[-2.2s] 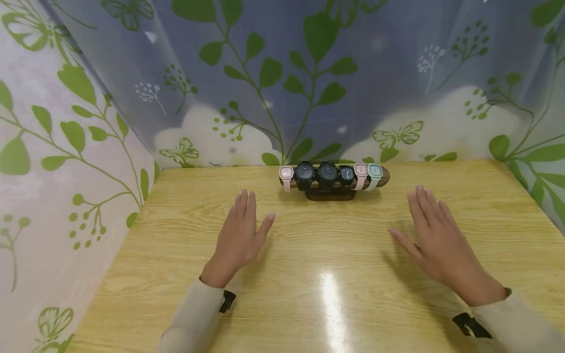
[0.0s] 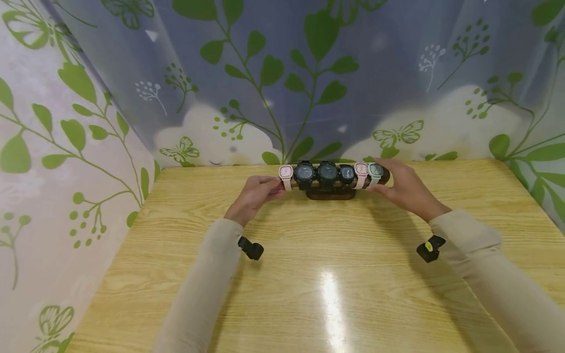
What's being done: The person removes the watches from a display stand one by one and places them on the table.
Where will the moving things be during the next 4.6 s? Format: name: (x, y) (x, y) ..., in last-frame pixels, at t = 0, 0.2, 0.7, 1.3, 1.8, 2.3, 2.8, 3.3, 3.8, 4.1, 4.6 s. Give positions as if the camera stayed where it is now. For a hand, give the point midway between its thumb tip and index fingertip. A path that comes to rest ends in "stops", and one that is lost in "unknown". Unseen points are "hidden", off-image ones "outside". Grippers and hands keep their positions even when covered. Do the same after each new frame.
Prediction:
mint green watch: (374, 175) (374, 174) (375, 174) (376, 174) (381, 175) (388, 175) (397, 177) (402, 186) (382, 201) (366, 208) (340, 219)
right hand: (366, 174) (367, 174) (367, 174) (365, 175) (370, 174) (377, 175) (387, 177) (395, 185) (377, 199) (362, 206) (338, 215)

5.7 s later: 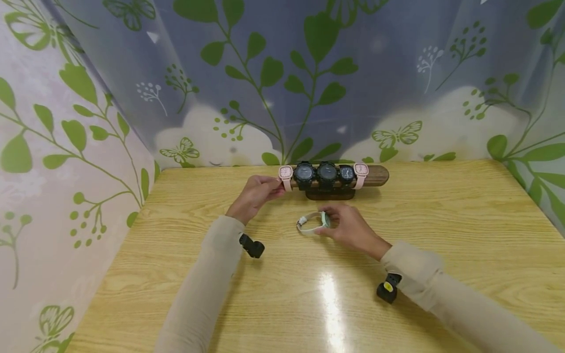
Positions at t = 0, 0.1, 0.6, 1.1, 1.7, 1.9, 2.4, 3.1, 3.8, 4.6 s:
right hand: (315, 219) (314, 220) (311, 221) (310, 222) (329, 216) (342, 214) (372, 203) (374, 177) (351, 174) (354, 175)

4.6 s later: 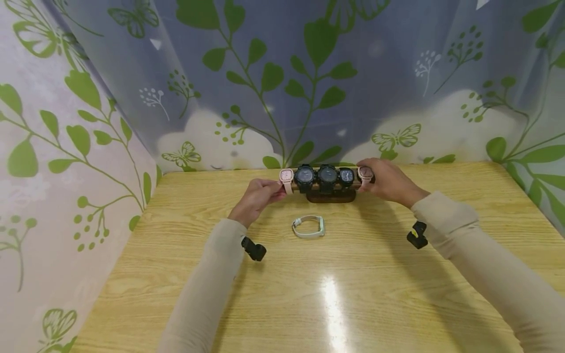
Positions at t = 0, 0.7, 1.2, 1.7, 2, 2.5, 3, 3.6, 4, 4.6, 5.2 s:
pink watch: (365, 177) (378, 177) (383, 177) (387, 177) (391, 178) (396, 185) (385, 202) (360, 216) (351, 219) (344, 224) (342, 226)
right hand: (354, 177) (367, 176) (371, 177) (374, 177) (380, 176) (386, 184) (377, 200) (355, 214) (347, 216) (341, 220) (341, 222)

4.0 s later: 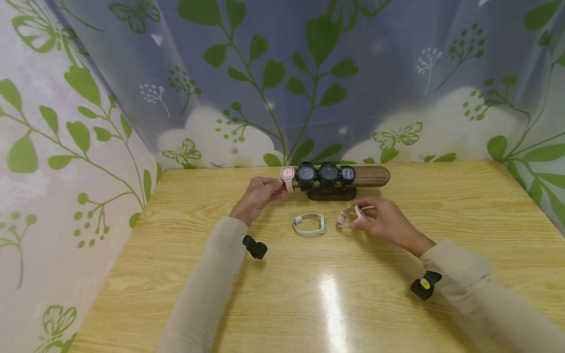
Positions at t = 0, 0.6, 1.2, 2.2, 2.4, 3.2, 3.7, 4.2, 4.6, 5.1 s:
pink watch: (351, 217) (344, 222) (343, 224) stops
right hand: (347, 214) (342, 218) (342, 220) (355, 212) (364, 206) (377, 178) (356, 177) (343, 176) stops

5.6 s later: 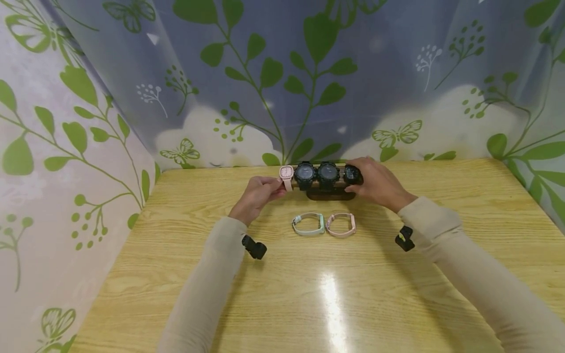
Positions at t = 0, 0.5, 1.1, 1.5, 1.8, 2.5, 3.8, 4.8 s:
small black watch: (351, 176) (366, 176) (381, 176) (388, 177) (395, 178) (394, 194) (376, 219) (373, 224)
right hand: (343, 177) (358, 176) (371, 177) (377, 178) (383, 179) (385, 194) (370, 217) (370, 223)

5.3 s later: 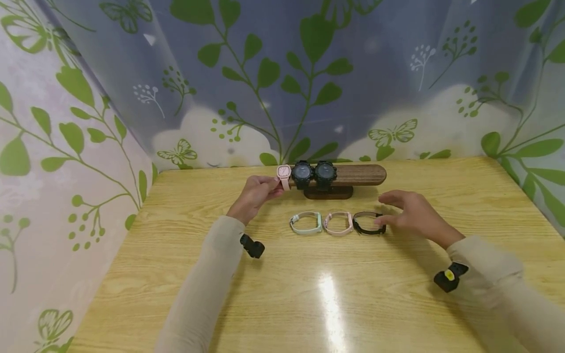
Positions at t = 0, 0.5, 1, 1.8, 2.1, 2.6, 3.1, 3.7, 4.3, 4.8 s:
pink watch: (283, 176) (283, 176) (283, 176) (283, 176) (284, 175) (284, 175) (283, 175) (272, 178) (266, 190) (284, 205)
left hand: (281, 180) (281, 181) (281, 181) (279, 175) (287, 174) (288, 173) (288, 174) (278, 178) (272, 189) (290, 205)
right hand: (372, 207) (377, 182) (378, 172) stops

